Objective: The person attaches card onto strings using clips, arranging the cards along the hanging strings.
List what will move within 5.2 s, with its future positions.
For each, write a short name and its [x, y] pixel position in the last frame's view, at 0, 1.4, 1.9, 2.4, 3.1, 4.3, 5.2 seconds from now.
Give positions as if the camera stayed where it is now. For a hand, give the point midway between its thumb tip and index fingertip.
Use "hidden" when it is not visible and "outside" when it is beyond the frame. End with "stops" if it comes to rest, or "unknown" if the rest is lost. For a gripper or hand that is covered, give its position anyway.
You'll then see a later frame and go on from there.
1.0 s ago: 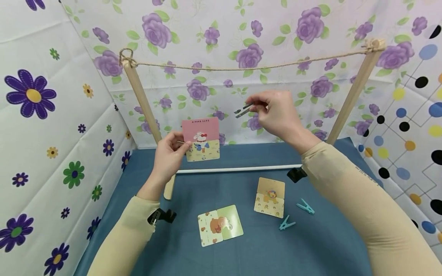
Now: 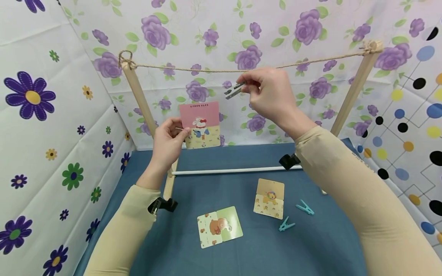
pink and yellow cartoon card: [200, 125] [197, 111] [196, 109] [196, 106] [197, 106] [197, 105] [198, 111]
gray clip: [234, 90] [218, 67] [214, 65] [213, 64] [208, 67] [208, 74] [207, 86]
left hand: [187, 126] [184, 112] [184, 109] [184, 107] [185, 106] [184, 104] [187, 111]
right hand: [241, 85] [226, 62] [223, 60] [221, 59] [215, 62] [214, 70] [209, 83]

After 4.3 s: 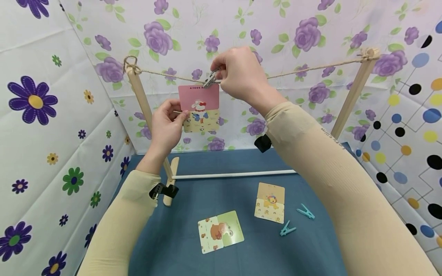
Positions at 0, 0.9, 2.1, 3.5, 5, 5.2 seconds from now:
pink and yellow cartoon card: [200, 109] [201, 115] [203, 118] [210, 115] stops
gray clip: [211, 79] [209, 90] [208, 94] [208, 90] stops
left hand: [186, 108] [188, 115] [190, 117] [183, 115] [188, 134] [190, 139]
right hand: [217, 75] [211, 87] [209, 92] [220, 94] [239, 119] [242, 124]

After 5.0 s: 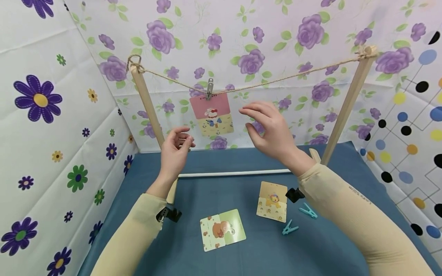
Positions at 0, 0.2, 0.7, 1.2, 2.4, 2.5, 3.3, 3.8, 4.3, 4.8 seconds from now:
left hand: [190, 133] [192, 137] [199, 148] [209, 160] [225, 199] [226, 204] [224, 222] stops
right hand: [240, 118] [243, 122] [250, 130] [258, 143] [267, 196] [269, 201] [288, 224] stops

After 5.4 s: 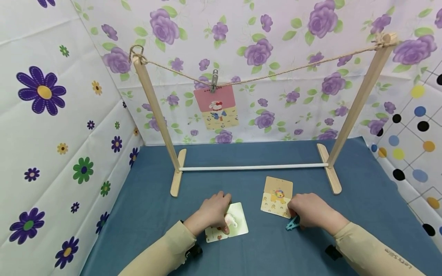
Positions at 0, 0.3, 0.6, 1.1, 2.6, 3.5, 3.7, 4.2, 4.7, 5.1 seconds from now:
green bear card: [227, 222] [227, 223] [227, 222] [228, 221] [227, 215] [233, 202] [235, 199] [238, 194] stops
teal plastic clothespin: [293, 223] [293, 223] [293, 224] [294, 222] [287, 211] [285, 201] [285, 199] [285, 195] [285, 194] [286, 191]
left hand: [227, 216] [227, 217] [228, 216] [227, 214] [218, 201] [220, 196] [221, 195] [223, 192] stops
right hand: [294, 219] [294, 219] [294, 219] [293, 219] [285, 208] [283, 198] [283, 197] [283, 195] [284, 193] [285, 189]

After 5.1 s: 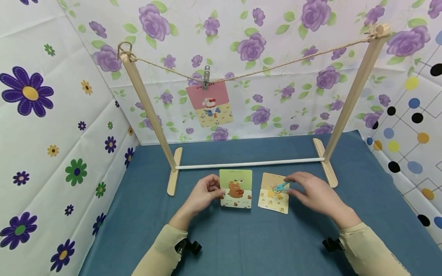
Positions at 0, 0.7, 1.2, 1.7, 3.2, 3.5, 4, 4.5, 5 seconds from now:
green bear card: [235, 189] [237, 189] [238, 186] [238, 184] [242, 168] [244, 164] [245, 160] [247, 154] [249, 149]
teal plastic clothespin: [282, 187] [282, 188] [289, 183] [291, 181] [298, 162] [299, 155] [300, 146] [300, 136] [300, 129]
left hand: [221, 187] [223, 187] [224, 185] [223, 184] [227, 169] [227, 165] [229, 161] [230, 155] [232, 151]
right hand: [281, 185] [283, 186] [288, 181] [290, 179] [302, 159] [303, 152] [305, 144] [306, 132] [308, 126]

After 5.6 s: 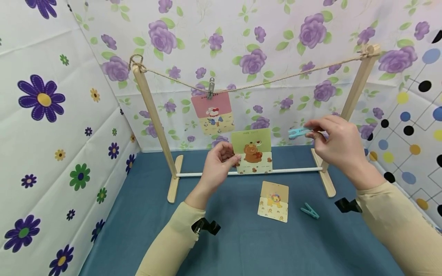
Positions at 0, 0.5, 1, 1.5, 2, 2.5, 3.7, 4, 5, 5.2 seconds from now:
green bear card: [252, 152] [255, 145] [256, 139] [256, 134] [257, 131] [257, 128] [256, 118] stops
teal plastic clothespin: [299, 133] [299, 125] [295, 119] [294, 118] [292, 113] [290, 108] [280, 85] [274, 82] [266, 81] [267, 82]
left hand: [235, 153] [237, 147] [239, 142] [239, 137] [240, 134] [240, 132] [239, 122] stops
right hand: [307, 129] [305, 122] [303, 117] [302, 114] [301, 108] [299, 104] [288, 81] [281, 77] [270, 77] [271, 78]

